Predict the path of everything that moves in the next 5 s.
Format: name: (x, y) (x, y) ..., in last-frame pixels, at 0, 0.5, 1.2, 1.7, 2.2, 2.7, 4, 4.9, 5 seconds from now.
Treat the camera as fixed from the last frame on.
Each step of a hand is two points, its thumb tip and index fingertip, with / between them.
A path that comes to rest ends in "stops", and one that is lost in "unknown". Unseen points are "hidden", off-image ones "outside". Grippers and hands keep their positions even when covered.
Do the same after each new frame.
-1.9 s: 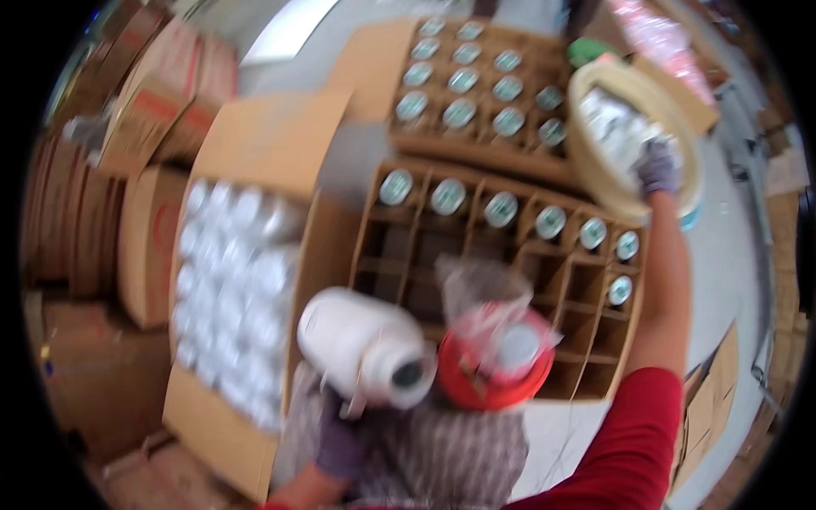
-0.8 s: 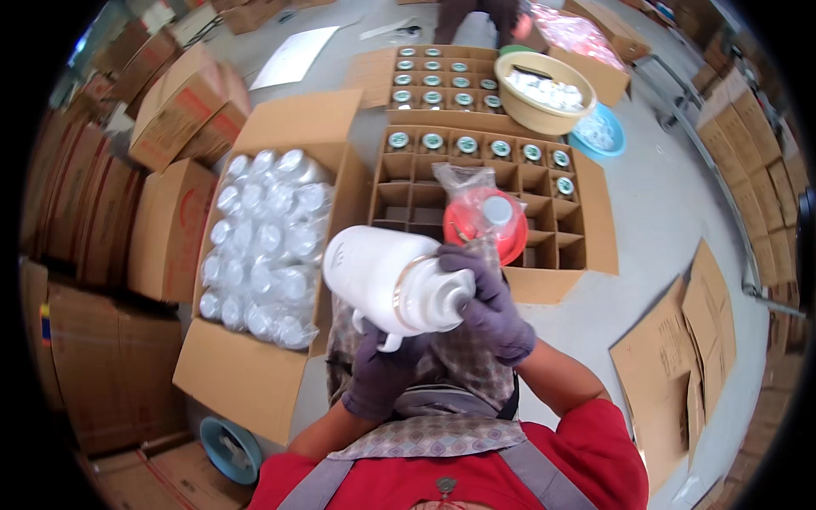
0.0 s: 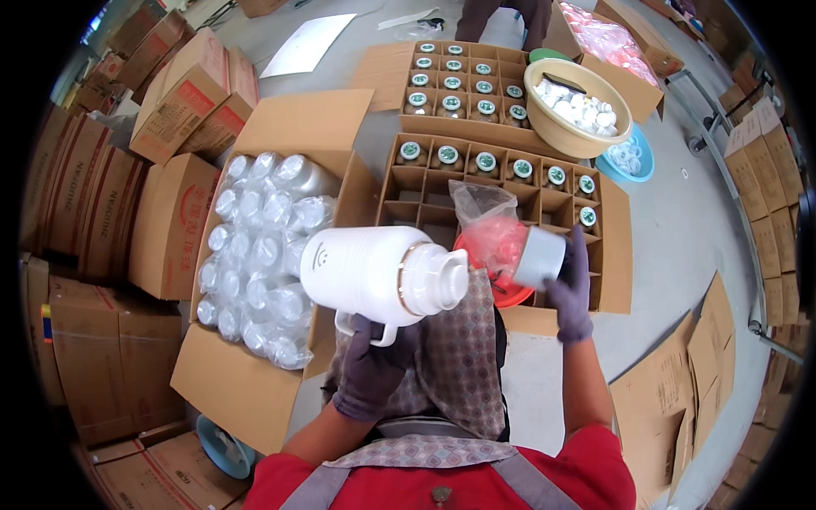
white thermos jug: (374, 273) (355, 350) (433, 387) (433, 387) (433, 399) (460, 377) (321, 176) stops
grey thermos cup lid: (539, 259) (461, 341) (424, 310) (424, 310) (437, 312) (451, 314) hidden hidden hidden
clear plastic bag: (487, 219) (487, 219) (452, 227) (457, 302) (433, 379) (454, 354) (324, 171) stops
white thermos jug: (259, 337) (259, 337) (259, 337) (259, 337) (259, 337) (259, 337) (287, 343) (361, 434) (389, 456)
clear plastic bag: (259, 334) (259, 334) (259, 334) (259, 334) (259, 334) (259, 334) (292, 341) (359, 381) (393, 390)
grey thermos cup lid: hidden hidden hidden hidden hidden (226, 356) (279, 347) (279, 358) (361, 377)
left hand: (360, 314)/(384, 292) (402, 393)/(403, 370) (365, 292)/(338, 256) (376, 339)/(382, 321) (365, 469)/(379, 443) (455, 457)/(464, 420) (277, 315)/(279, 320) (296, 441)/(308, 442) (334, 408)/(353, 405)
right hand: (547, 277)/(569, 227) (471, 351)/(462, 304) (466, 222)/(464, 212) (492, 351)/(482, 353) (495, 461)/(487, 459) (484, 379)/(486, 351) (372, 156)/(365, 145) (375, 391)/(355, 292) (390, 409)/(369, 319)

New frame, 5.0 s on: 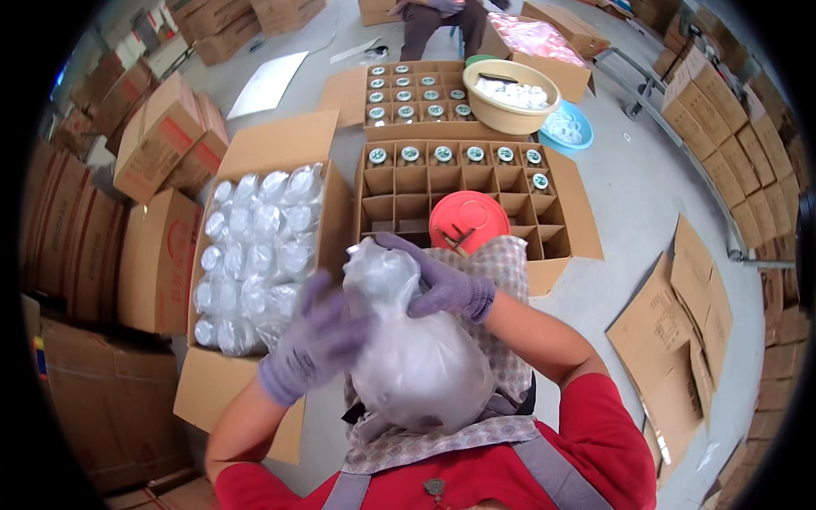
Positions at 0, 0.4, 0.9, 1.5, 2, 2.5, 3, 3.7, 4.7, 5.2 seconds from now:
white thermos jug: (418, 363) (441, 352) (445, 341) (452, 362) (471, 396) (494, 401) (424, 379) (404, 351) (424, 360) (424, 360)
clear plastic bag: (405, 331) (489, 209) (465, 203) stops
grey thermos cup lid: (380, 278) (444, 276) (441, 265) (477, 215) stops
grey round thermos base: hidden hidden hidden hidden hidden hidden hidden (498, 325) (464, 256) (443, 250)
left hand: (355, 340)/(375, 321) (424, 228)/(451, 229) (413, 266)/(402, 222) (426, 369)/(418, 278) (437, 415)/(441, 319) (496, 430)/(478, 322) (417, 410)/(398, 333) (289, 367)/(289, 344) (463, 247)/(491, 238) (461, 237)/(470, 213)
right hand: (409, 314)/(377, 240) (554, 150)/(550, 146) (451, 263)/(443, 211) (484, 203)/(486, 184) (502, 381)/(454, 303) (496, 404)/(458, 350) (458, 339)/(447, 326) (516, 342)/(467, 298) (491, 202)/(462, 216) (530, 197)/(533, 183)

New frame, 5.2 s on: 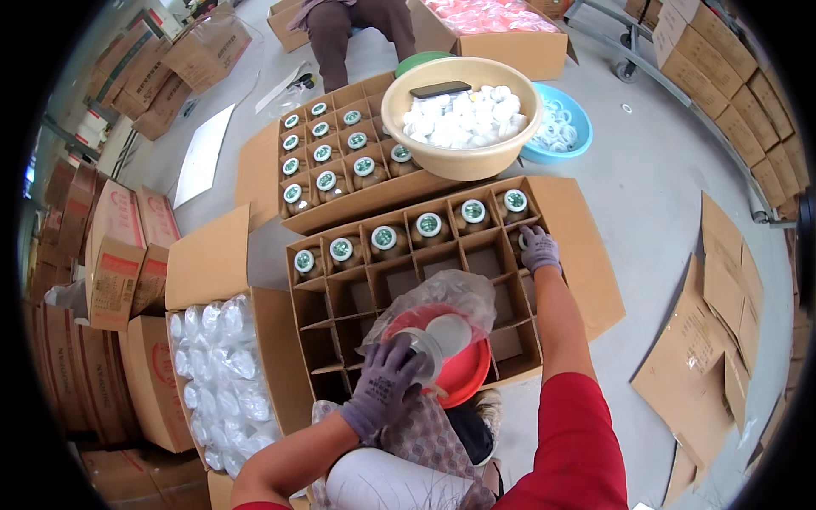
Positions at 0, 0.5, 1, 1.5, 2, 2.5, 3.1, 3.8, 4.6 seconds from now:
white thermos jug: (395, 484) (395, 484) (395, 484) (429, 491) (478, 448) (541, 495) (557, 509) outside (435, 507)
grey round thermos base: (416, 356) (414, 357) (411, 358) (408, 358) (408, 358) (408, 358) (408, 358) (408, 358) (426, 339)
silver glass vacuum liner: (529, 240) (544, 291) outside outside outside outside outside outside hidden
left hand: (417, 390)/(423, 357) (425, 449)/(405, 426) outside outside outside outside outside outside outside
right hand: (521, 251)/(524, 227) (572, 299)/(572, 224) (569, 499)/(520, 463) outside/(622, 490) outside/(504, 489) outside outside outside (445, 355)/(456, 356)

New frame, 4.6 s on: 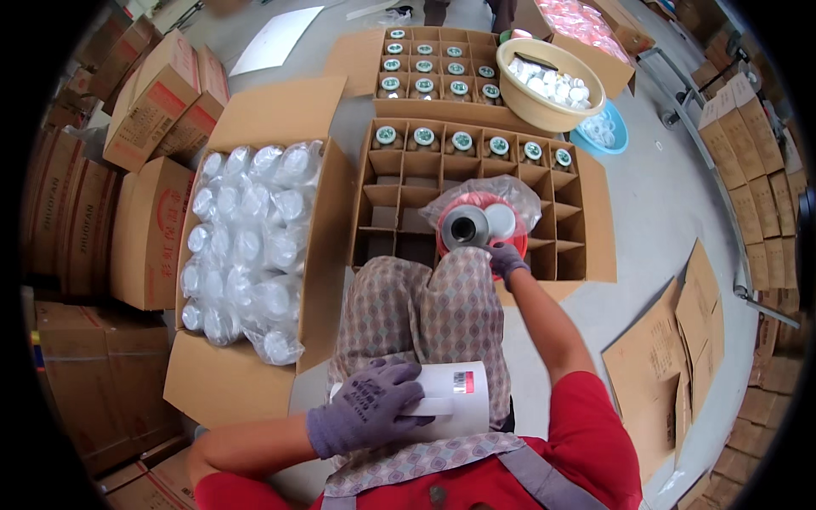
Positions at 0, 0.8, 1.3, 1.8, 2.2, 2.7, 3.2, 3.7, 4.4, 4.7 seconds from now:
white thermos jug: (427, 402) (410, 399) (401, 440) (423, 428) (430, 424) (436, 414) (454, 393) (425, 416) (432, 396) (421, 396)
grey round thermos base: (465, 228) (474, 385) (445, 451) (473, 429) (491, 437) (494, 418) (508, 370) (469, 400) (475, 378) (445, 360)
left hand: (423, 423)/(411, 398) (377, 419)/(370, 406) (387, 434)/(377, 417) (408, 424)/(405, 396) (430, 458)/(425, 445) (435, 448)/(433, 421) (467, 437)/(468, 414) (410, 434)/(424, 411) (436, 433)/(433, 399) (416, 418)/(408, 397)
right hand: (478, 246)/(482, 253) (488, 469)/(481, 394) (471, 483)/(420, 410) (472, 402)/(483, 369) (466, 415)/(488, 367) (493, 420)/(504, 357) (471, 327)/(461, 325) (456, 378)/(445, 329) (469, 352)/(462, 314) (449, 383)/(425, 342)

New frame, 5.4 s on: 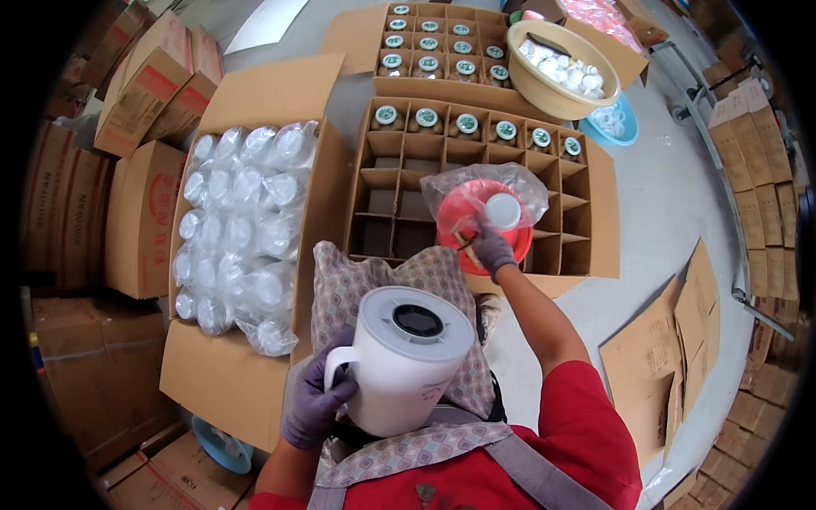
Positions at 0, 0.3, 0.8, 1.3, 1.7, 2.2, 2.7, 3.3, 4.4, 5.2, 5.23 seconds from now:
white thermos jug: (402, 367) (415, 364) (429, 385) (416, 438) (418, 439) (431, 381) (432, 395) (339, 289) (412, 238) (341, 298) (335, 296)
grey round thermos base: (416, 321) (436, 323) (466, 367) (459, 455) (458, 453) (448, 370) (458, 381) hidden hidden hidden hidden
small metal pronged wrench: (467, 245) (470, 244) (513, 281) (489, 467) (479, 451) (502, 260) hidden hidden hidden hidden hidden
white thermos stopper: hidden hidden hidden hidden hidden hidden hidden hidden (525, 251) (409, 318) (402, 309)
left hand: (353, 390)/(359, 348) (372, 384)/(376, 347) (395, 427)/(387, 416) (367, 461)/(365, 449) (389, 483)/(384, 472) (381, 429)/(370, 418) (413, 421)/(394, 408) (300, 316)/(325, 296) (404, 279)/(417, 255) (320, 354)/(349, 331) (319, 346)/(350, 322)
right hand: (477, 235)/(475, 217) (473, 251)/(468, 236) (524, 277)/(518, 261) (493, 474)/(480, 478) (481, 460)/(475, 448) (499, 261)/(503, 251) (459, 436)/(419, 383) (518, 157)/(522, 141) (500, 282)/(508, 231) (507, 226)/(514, 201) (502, 221)/(507, 195)

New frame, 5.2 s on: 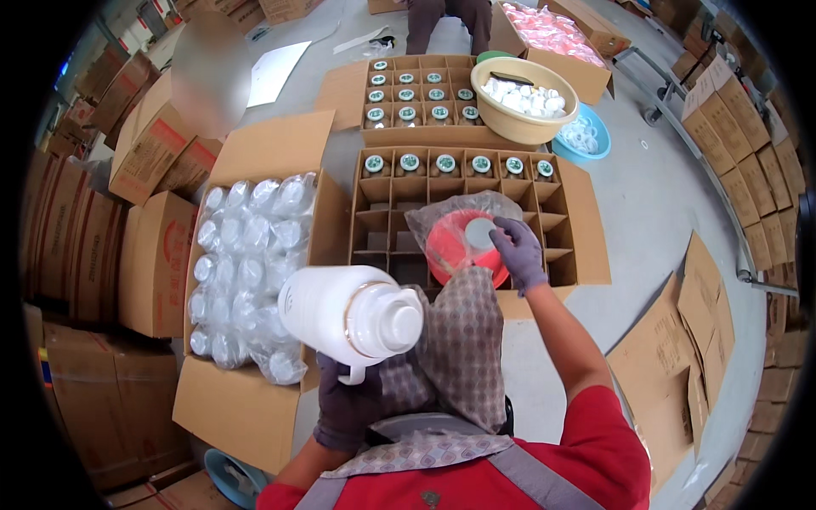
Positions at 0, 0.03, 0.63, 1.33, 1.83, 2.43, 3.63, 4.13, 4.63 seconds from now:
white thermos jug: (344, 312) (339, 311) (367, 290) (423, 395) (429, 382) (429, 382) (398, 309) (256, 333) (265, 350)
clear plastic bag: (459, 222) (459, 222) (459, 222) (461, 225) (458, 225) (405, 302) (407, 280) (265, 320) (273, 350)
grey thermos cup lid: (481, 233) (477, 235) (445, 294) (415, 315) (417, 320) (417, 320) (418, 192) (261, 339) (274, 355)
left hand: (325, 355)/(351, 336) (324, 348)/(351, 329) (361, 331)/(381, 309) (378, 397)/(394, 384) (380, 262)/(339, 235) (375, 381)/(372, 363) (376, 466)/(387, 452) (165, 429)/(159, 415) (235, 362)/(225, 354)
right hand: (487, 243)/(491, 221) (485, 242)/(487, 218) (446, 321)/(455, 274) (490, 218)/(489, 209) (452, 231)/(452, 229) (468, 382)/(465, 371) (436, 294)/(435, 274) (255, 325)/(257, 320) (272, 341)/(277, 333)

